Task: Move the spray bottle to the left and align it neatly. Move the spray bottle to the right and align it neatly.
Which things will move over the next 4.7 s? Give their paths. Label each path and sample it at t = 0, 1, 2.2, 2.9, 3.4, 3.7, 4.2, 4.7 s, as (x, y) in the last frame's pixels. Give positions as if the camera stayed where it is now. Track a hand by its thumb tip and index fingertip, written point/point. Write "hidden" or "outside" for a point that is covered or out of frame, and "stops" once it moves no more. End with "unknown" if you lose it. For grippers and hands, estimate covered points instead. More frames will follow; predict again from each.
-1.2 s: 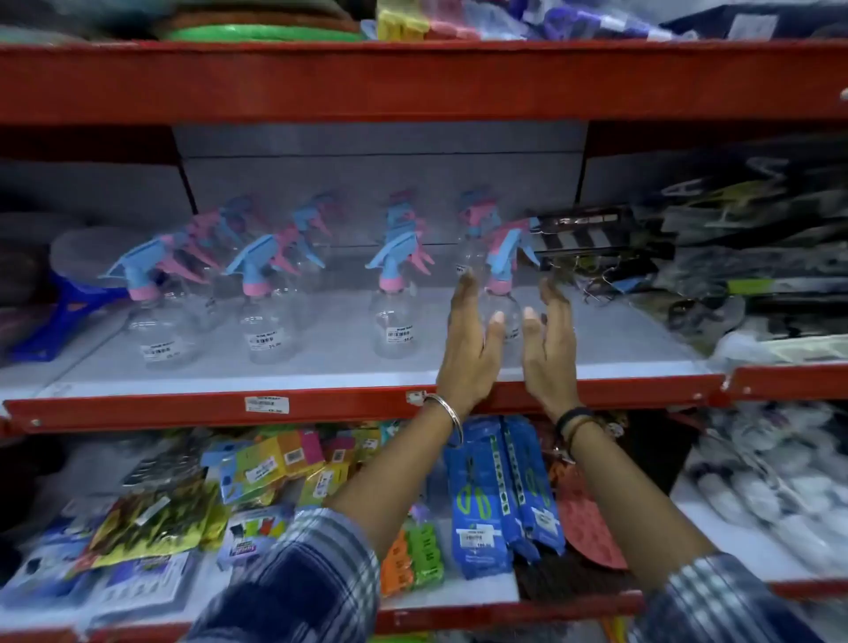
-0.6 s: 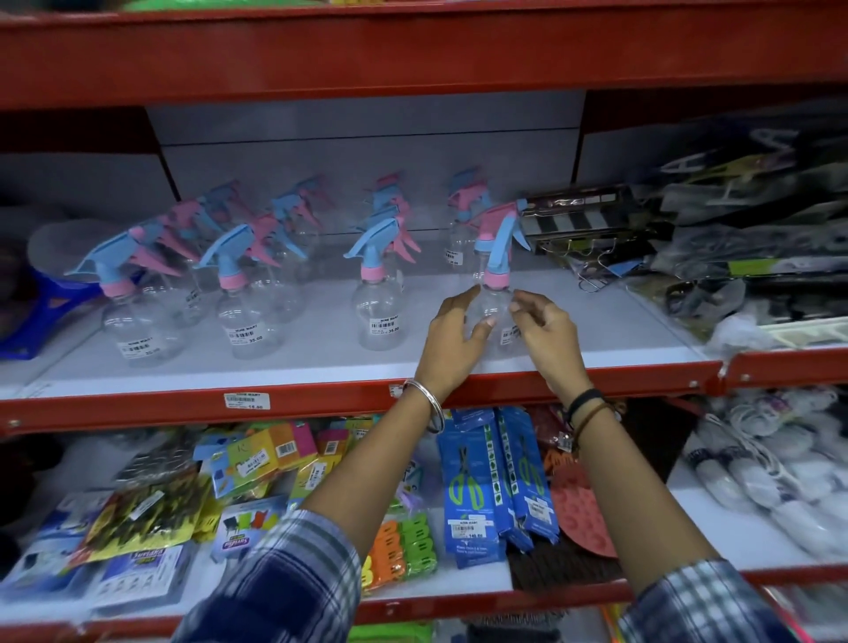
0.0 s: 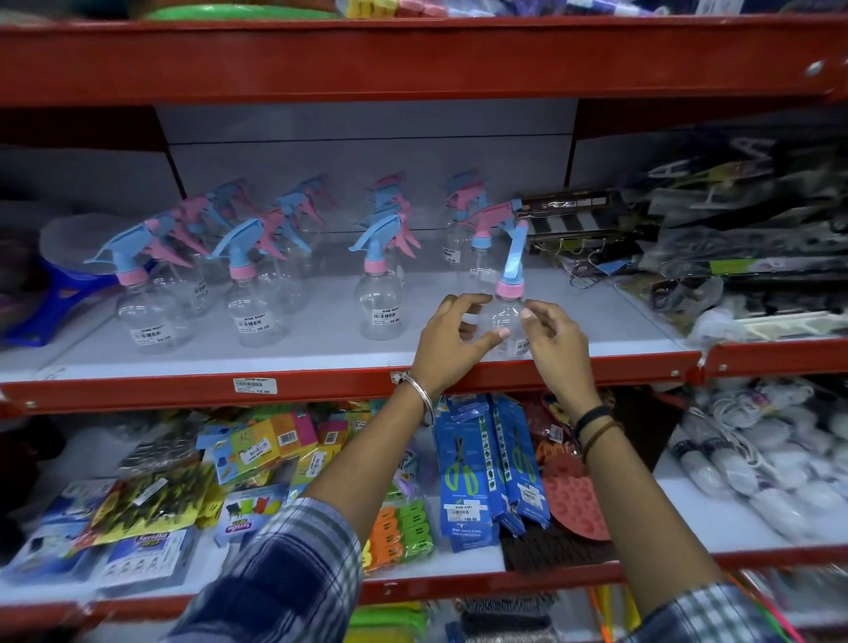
clear spray bottle with blue and pink head: (378, 288) (378, 293) (371, 313) stops
clear spray bottle with blue and pink head: (248, 292) (248, 292) (253, 289) (244, 318) stops
clear spray bottle with blue and pink head: (143, 297) (143, 297) (143, 297) (143, 297) (143, 297) (144, 297) (117, 316) (96, 323)
left hand: (509, 328)/(492, 296) (365, 300)/(361, 285) (233, 294)/(232, 278) (218, 335)/(222, 306) (105, 296)/(104, 288) (126, 306)/(132, 288) (91, 323)/(99, 304) (49, 325)/(69, 310)
right hand: (526, 310)/(524, 301) (388, 299)/(393, 291) (248, 295)/(272, 283) (236, 324)/(264, 312) (120, 325)/(132, 312) (139, 303)/(168, 289) (105, 316)/(142, 304) (99, 306)/(117, 319)

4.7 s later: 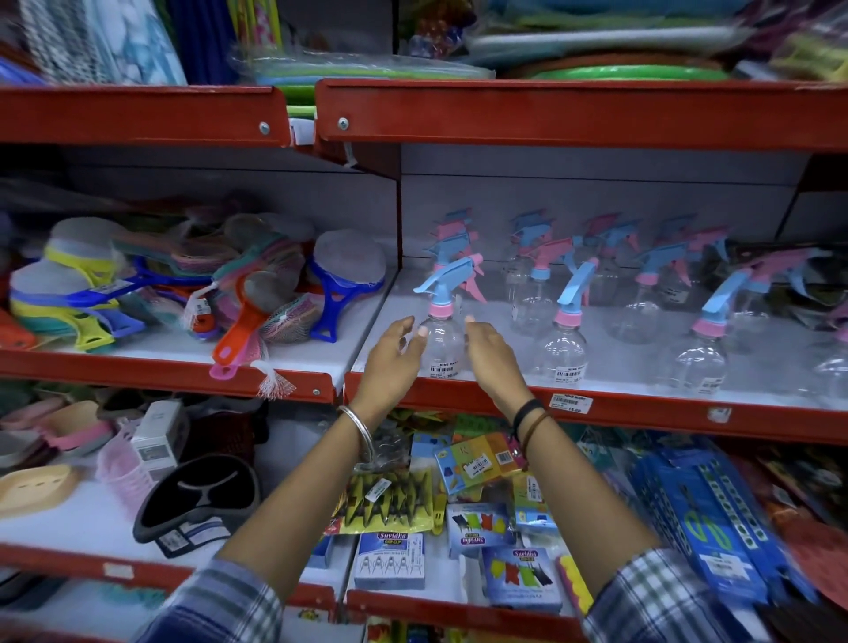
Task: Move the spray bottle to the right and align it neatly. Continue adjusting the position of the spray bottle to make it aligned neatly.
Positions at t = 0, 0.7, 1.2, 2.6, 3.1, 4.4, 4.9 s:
left hand: (426, 327)/(416, 315) (417, 317)/(437, 321) (428, 331)/(424, 313) (548, 328)/(539, 326) (725, 352)/(675, 348) (819, 366)/(811, 347) outside
right hand: (468, 314)/(457, 327) (477, 330)/(453, 352) (508, 340)/(495, 320) (630, 345)/(588, 371) (774, 343)/(736, 330) outside outside

